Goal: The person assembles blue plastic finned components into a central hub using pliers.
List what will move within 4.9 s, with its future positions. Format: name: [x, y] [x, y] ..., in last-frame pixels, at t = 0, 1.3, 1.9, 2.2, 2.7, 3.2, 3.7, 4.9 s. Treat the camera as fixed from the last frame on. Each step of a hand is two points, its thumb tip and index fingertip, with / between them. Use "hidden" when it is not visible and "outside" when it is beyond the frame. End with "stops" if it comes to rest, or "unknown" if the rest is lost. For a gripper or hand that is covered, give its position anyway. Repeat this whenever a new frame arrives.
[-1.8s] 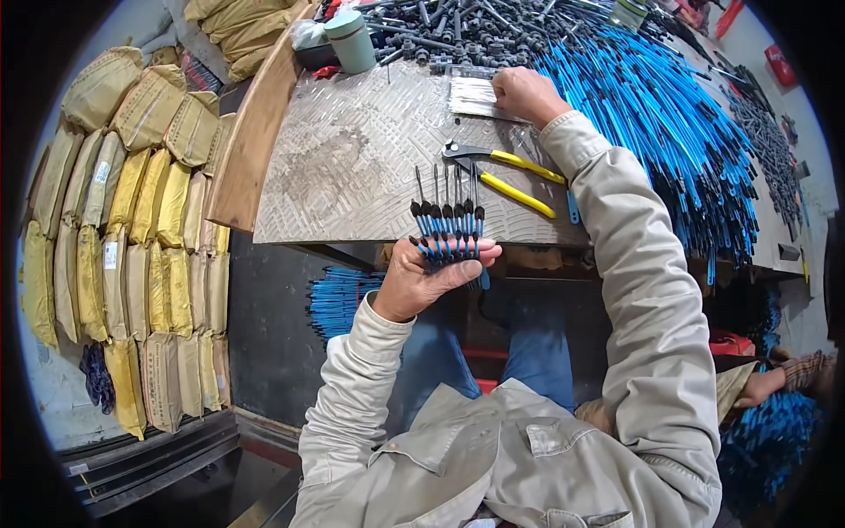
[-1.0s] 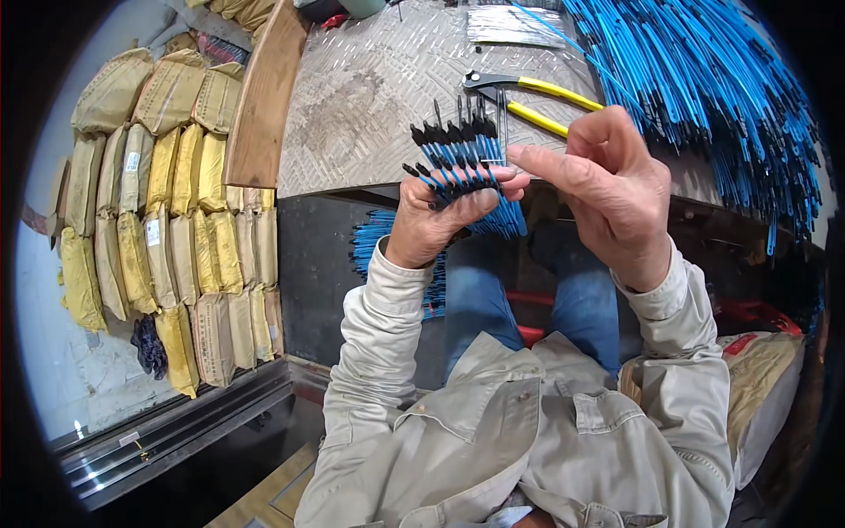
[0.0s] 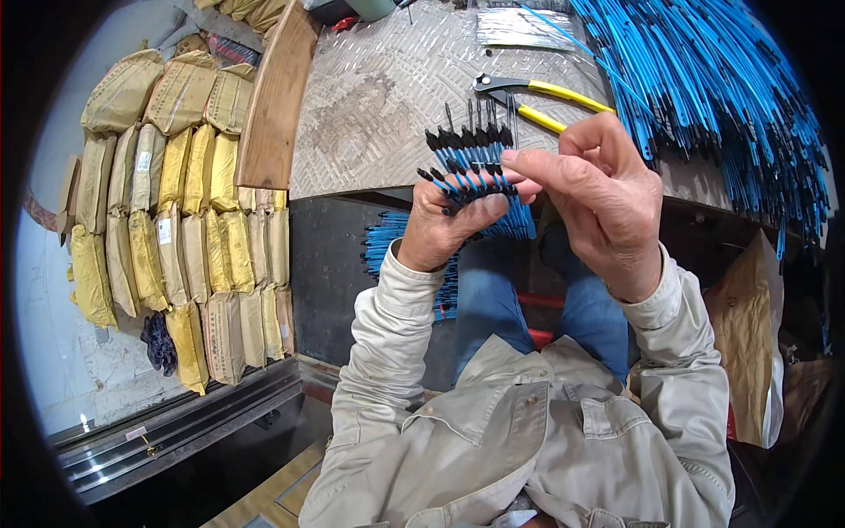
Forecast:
bundle of blue umbrella ribs: [473, 169] [479, 172] [482, 177] [486, 178] [488, 170] [486, 163] [479, 167] [488, 183]
thin metal wire: [486, 165] [475, 174] [472, 178] [472, 177] [491, 172] [496, 161] [479, 163] [488, 191]
left hand: [498, 199]/[512, 180] [509, 211]/[515, 187] [514, 220]/[520, 192] [519, 220]/[522, 195] [524, 211]/[534, 185] [523, 205]/[529, 182] [517, 202]/[521, 190] [526, 224]/[533, 197]
right hand: [544, 181]/[521, 158] [543, 178]/[515, 156] [524, 182]/[513, 166] [538, 176]/[521, 163] [521, 8]/[523, 8] outside [560, 126]/[550, 111] [543, 140]/[530, 121]

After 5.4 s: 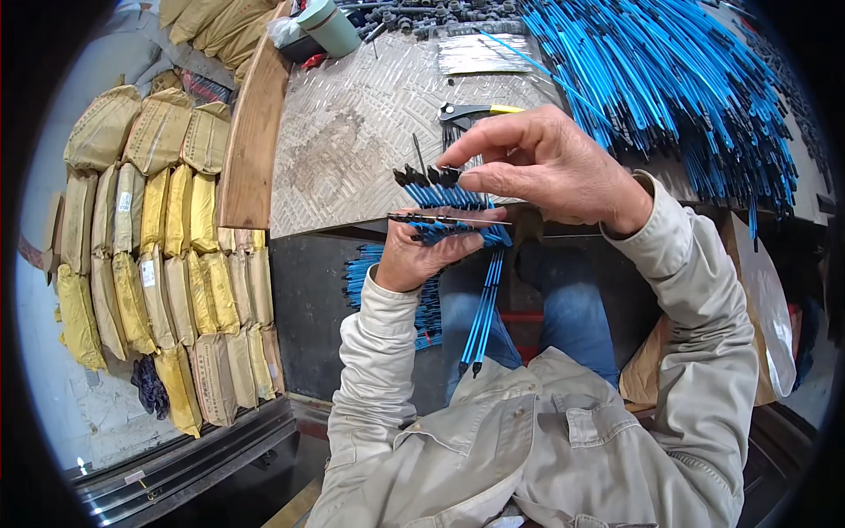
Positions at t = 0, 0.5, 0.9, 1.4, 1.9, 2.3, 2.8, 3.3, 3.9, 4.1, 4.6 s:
thin metal wire: [449, 219] [445, 232] [443, 220] [453, 209] [470, 209] [466, 206] [464, 207] [471, 212] [475, 213] [476, 211] [470, 205]
thin metal wire: hidden [472, 183] [464, 172] [454, 168] [450, 167] [452, 166] [449, 165] [440, 167] [437, 172] [436, 172] [431, 164]
right hand: [468, 183]/[452, 170] [478, 192]/[460, 174] [475, 186]/[463, 171] [462, 187]/[463, 175] [457, 184]/[452, 165] [461, 172]/[453, 158] [468, 168]/[452, 158] [455, 176]/[442, 159] [450, 182]/[439, 166] [449, 181]/[441, 165] [448, 168]/[433, 152]

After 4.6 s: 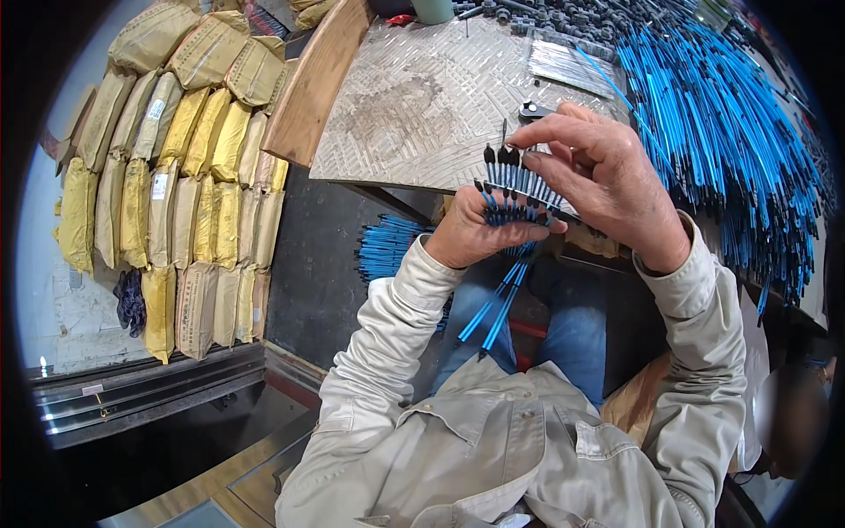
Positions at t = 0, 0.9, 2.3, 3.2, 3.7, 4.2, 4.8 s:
bundle of blue umbrella ribs: [519, 194] [511, 209] [527, 200] [529, 201] [523, 233] [521, 233] [514, 214]
thin metal wire: [535, 202] [532, 216] [547, 220] [544, 220] [527, 264] [530, 268] [515, 236]
thin metal wire: [520, 150] [504, 166] [520, 163] [523, 161] [531, 223] [529, 222] [521, 193]
left hand: [541, 235]/[551, 215] [538, 245]/[553, 218] [548, 245]/[560, 227] [549, 236]/[558, 226] [544, 264]/[555, 252] [542, 268]/[553, 250] [533, 250]/[545, 236]
right hand: [534, 160]/[526, 140] [510, 178]/[513, 163] [580, 196]/[590, 185] [548, 197]/[529, 151] [530, 207]/[513, 163] [530, 212]/[517, 169] [543, 216]/[525, 175]

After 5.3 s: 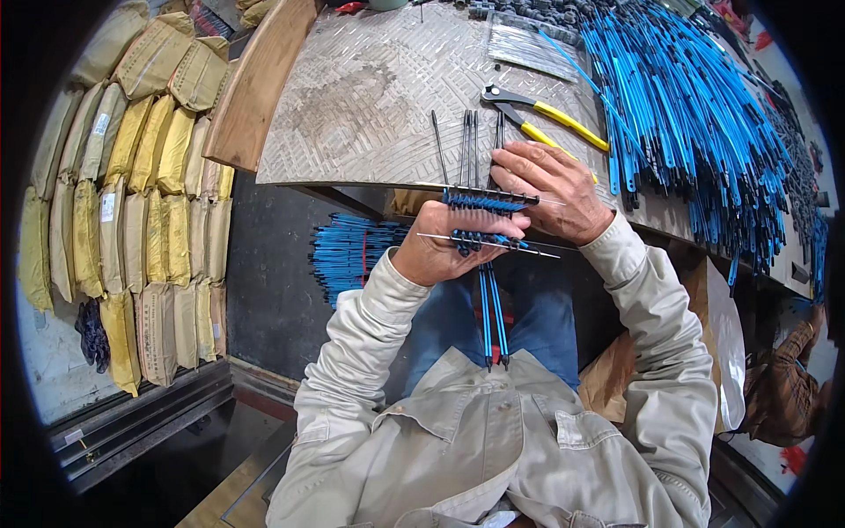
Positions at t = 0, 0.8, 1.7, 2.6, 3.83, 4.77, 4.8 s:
bundle of blue umbrella ribs: [482, 214] [479, 215] [477, 227] [469, 224] stops
thin metal wire: [488, 243] [489, 241] [477, 266] [479, 229] [484, 265] [472, 280] [472, 280]
thin metal wire: [491, 194] [484, 191] [480, 220] [474, 195] [482, 234] [472, 250] [472, 250]
left hand: [509, 250]/[521, 235] [510, 249]/[519, 231] [495, 265]/[512, 239] [404, 291]/[409, 214] [460, 191]/[500, 170] stops
right hand: [508, 200]/[501, 171] [510, 205]/[485, 166] [477, 200]/[455, 158] [473, 185]/[454, 150] [536, 31]/[544, 31] [547, 132]/[534, 123] [547, 132]/[533, 122]

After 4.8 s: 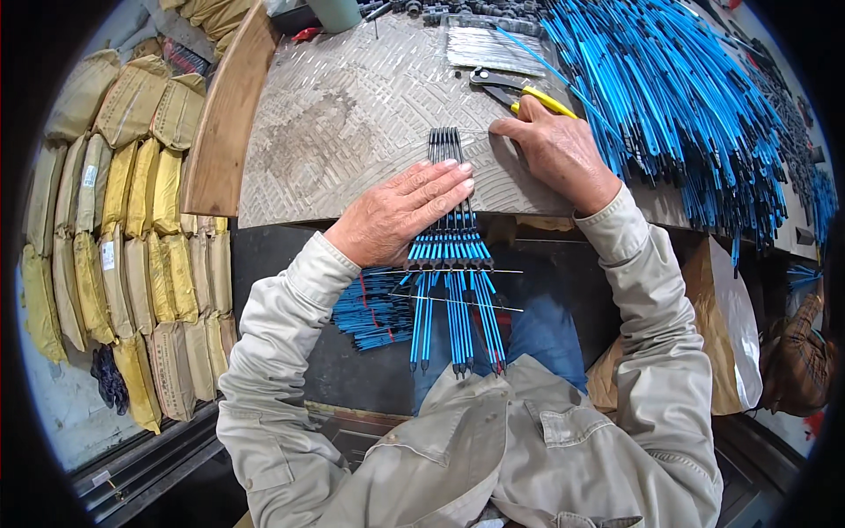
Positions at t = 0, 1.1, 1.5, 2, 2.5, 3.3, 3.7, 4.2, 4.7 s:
bundle of blue umbrella ribs: [449, 251] [446, 251] [446, 249] [454, 249] [458, 245] [466, 250] [481, 209] [464, 229] [567, 337]
thin metal wire: [457, 301] [451, 307] [451, 306] [463, 297] [484, 266] hidden hidden hidden [590, 265]
thin metal wire: [453, 271] [439, 275] [439, 272] [462, 268] [476, 235] [506, 192] [520, 172] [554, 223] [583, 275]
thin metal wire: [477, 133] [469, 130] [458, 130] [453, 130] [439, 128] [435, 137] [436, 134] [432, 153] hidden
left hand: [432, 215]/[469, 185] [419, 216]/[466, 184] [419, 217]/[466, 184] [429, 216]/[469, 183] [455, 262]/[482, 180] [488, 251]/[475, 166] [484, 225]/[475, 179] [478, 245]/[474, 186] [571, 368]/[579, 342]
right hand: [517, 135]/[500, 127] [513, 132]/[496, 127] [501, 131]/[484, 125] [492, 133]/[482, 127] [539, 343]/[540, 304] [461, 225]/[458, 212] [550, 227]/[572, 172] [438, 236]/[427, 206] [567, 333]/[548, 311]

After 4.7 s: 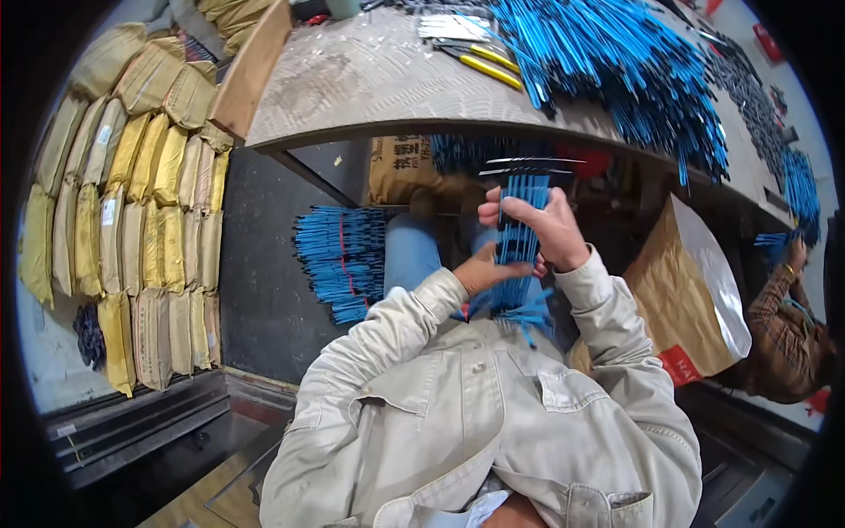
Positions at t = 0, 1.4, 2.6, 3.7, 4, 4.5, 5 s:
bundle of blue umbrella ribs: [520, 231] [527, 223] [525, 259] [526, 263] [526, 267] [526, 272] [520, 265]
thin metal wire: [531, 161] [529, 186] [540, 210] [543, 217] [548, 220] [545, 227] [543, 217]
thin metal wire: [526, 170] [526, 195] [537, 223] [540, 227] [542, 233] [542, 240] hidden
grey plastic hub: hidden [422, 21] [489, 210] [508, 210] [509, 213] [505, 220] [497, 222]
left hand: [531, 274]/[540, 257] [413, 23]/[417, 15] [473, 206]/[483, 193] [506, 234]/[500, 193] [511, 244]/[503, 201] [513, 242]/[502, 208] [502, 235]/[496, 206]
right hand: [510, 201]/[495, 193] [515, 210]/[507, 210] [505, 254]/[498, 237] [509, 255]/[507, 241] [512, 255]/[512, 242] [509, 260]/[510, 245] [505, 259]/[509, 233]

